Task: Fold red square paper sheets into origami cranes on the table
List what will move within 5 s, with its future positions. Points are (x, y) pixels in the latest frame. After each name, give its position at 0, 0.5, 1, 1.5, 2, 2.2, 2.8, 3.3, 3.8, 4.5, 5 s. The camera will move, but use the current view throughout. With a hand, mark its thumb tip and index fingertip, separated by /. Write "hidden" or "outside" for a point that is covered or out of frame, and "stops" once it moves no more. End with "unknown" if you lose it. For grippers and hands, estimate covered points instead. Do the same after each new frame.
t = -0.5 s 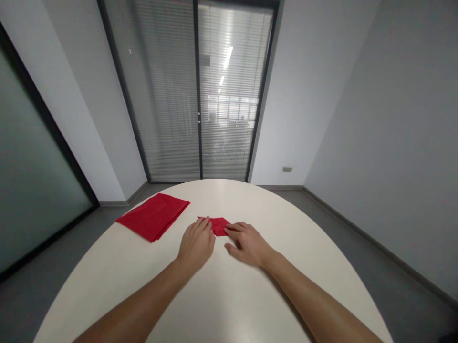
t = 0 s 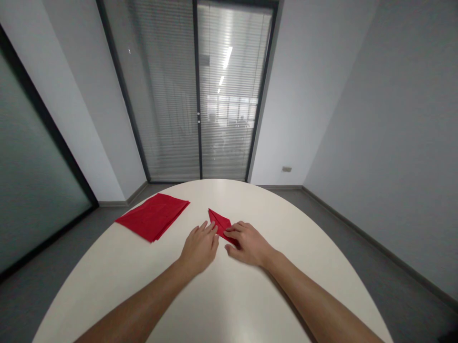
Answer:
folded red origami paper: (222, 226) (222, 226) (222, 226) (222, 226) (223, 227) (225, 228) stops
left hand: (217, 236)/(219, 227) (218, 237)/(225, 230) (220, 237)/(224, 231) (224, 242)/(225, 230) (224, 245)/(228, 230) (225, 247)/(230, 236) (227, 252)/(233, 237) (227, 252)/(234, 238) (228, 253)/(235, 244) (226, 254)/(234, 254) (227, 247)/(233, 247)
right hand: (228, 246)/(223, 236) (229, 246)/(223, 235) (230, 247)/(222, 244) (230, 251)/(232, 258) (238, 229)/(230, 226) (238, 231)/(230, 228) (235, 229)/(231, 229) (235, 232)/(231, 228) (234, 232)/(228, 230) (234, 237)/(227, 228) (234, 236)/(226, 228)

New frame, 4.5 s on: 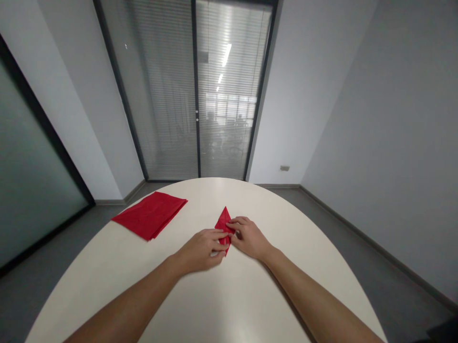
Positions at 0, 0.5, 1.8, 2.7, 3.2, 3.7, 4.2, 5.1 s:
left hand: (223, 252)/(231, 251) (224, 245)/(230, 244) (215, 236)/(222, 235) (216, 238)/(223, 237) (212, 235)/(220, 233) (216, 240)/(222, 238) (216, 238)/(224, 237) (221, 244)/(227, 230)
right hand: (232, 235)/(224, 226) (231, 234)/(224, 225) (230, 232)/(225, 230) (228, 239)/(225, 240) (229, 239)/(224, 236) (228, 240)/(225, 241) (238, 229)/(233, 224) (238, 223)/(233, 223)

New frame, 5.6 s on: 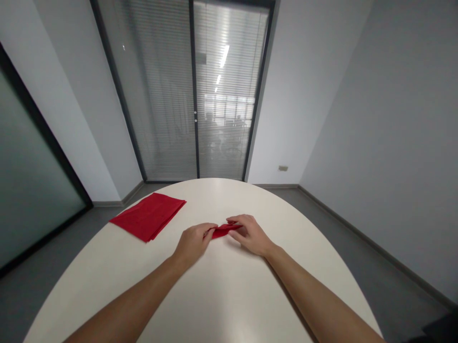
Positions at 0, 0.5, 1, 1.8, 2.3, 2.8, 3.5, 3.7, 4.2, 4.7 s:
left hand: (212, 229)/(218, 228) (212, 228)/(217, 228) (212, 230)/(212, 235) (211, 233)/(208, 239) (210, 233)/(209, 234) (219, 239)/(227, 236) (215, 235)/(220, 235) (214, 235)/(217, 234) (212, 234)/(218, 231) (210, 237)/(222, 234)
right hand: (229, 232)/(227, 221) (230, 230)/(225, 224) (233, 233)/(227, 228) (231, 233)/(229, 228) (225, 241)/(220, 234) (227, 239)/(220, 225) (228, 238)/(221, 232) (228, 235)/(222, 233) (234, 229)/(226, 226) (235, 227)/(227, 226)

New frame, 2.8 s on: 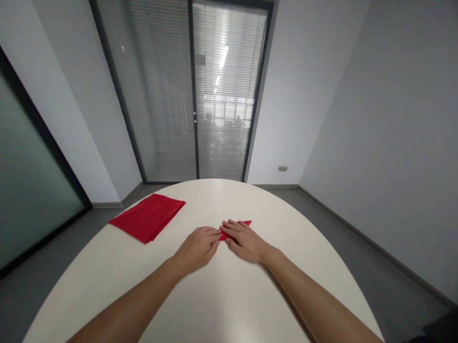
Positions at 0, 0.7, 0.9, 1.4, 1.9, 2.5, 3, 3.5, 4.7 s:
left hand: (219, 241)/(227, 238) (215, 237)/(220, 236) (214, 236)/(217, 236) (211, 236)/(217, 232) (210, 238)/(222, 235) (220, 241)/(223, 236) (215, 240)/(226, 236) (212, 243)/(226, 238) (213, 237)/(219, 233)
right hand: (227, 240)/(220, 227) (228, 239)/(220, 234) (228, 236)/(222, 234) (234, 230)/(226, 228) (235, 229)/(227, 228) (235, 230)/(227, 229) (226, 240)/(224, 233) (226, 254)/(223, 229) (232, 234)/(228, 235)

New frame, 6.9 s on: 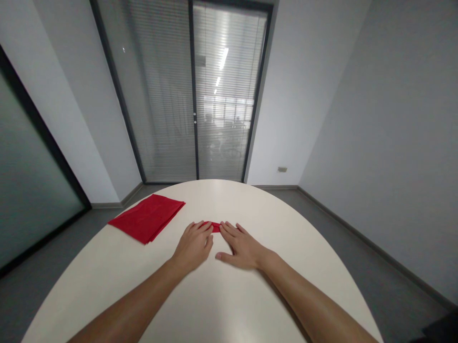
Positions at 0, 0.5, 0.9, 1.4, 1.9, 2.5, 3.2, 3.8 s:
left hand: (211, 234)/(216, 228) (217, 241)/(222, 227) (216, 243)/(220, 228) (215, 243)/(221, 229) (214, 240)/(223, 233) (213, 237)/(219, 237) stops

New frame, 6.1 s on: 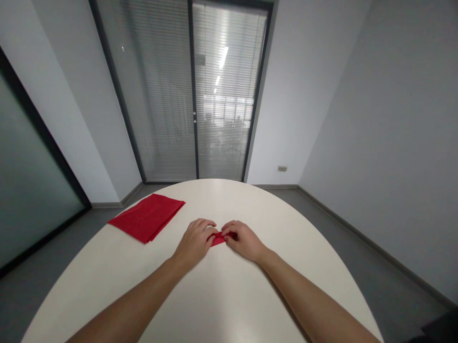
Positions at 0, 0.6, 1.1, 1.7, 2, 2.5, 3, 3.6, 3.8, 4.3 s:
folded red origami paper: (218, 238) (218, 237) (219, 237) (221, 232) (220, 228) (217, 229) (216, 227) (222, 236) stops
left hand: (214, 234)/(219, 234) (218, 239)/(222, 235) (216, 238)/(220, 236) (218, 241)/(224, 232) (220, 247)/(223, 229) (212, 234)/(212, 239) (210, 234)/(208, 221) (214, 241)/(220, 233) (214, 241)/(222, 236) (215, 241)/(220, 238)
right hand: (228, 238)/(221, 238) (225, 235)/(221, 235) (226, 238)/(223, 240) (227, 234)/(221, 233) (221, 246)/(218, 226) (218, 248)/(220, 226) (222, 239)/(225, 237) (229, 237)/(220, 234) (231, 238)/(220, 236) (232, 238)/(222, 238)

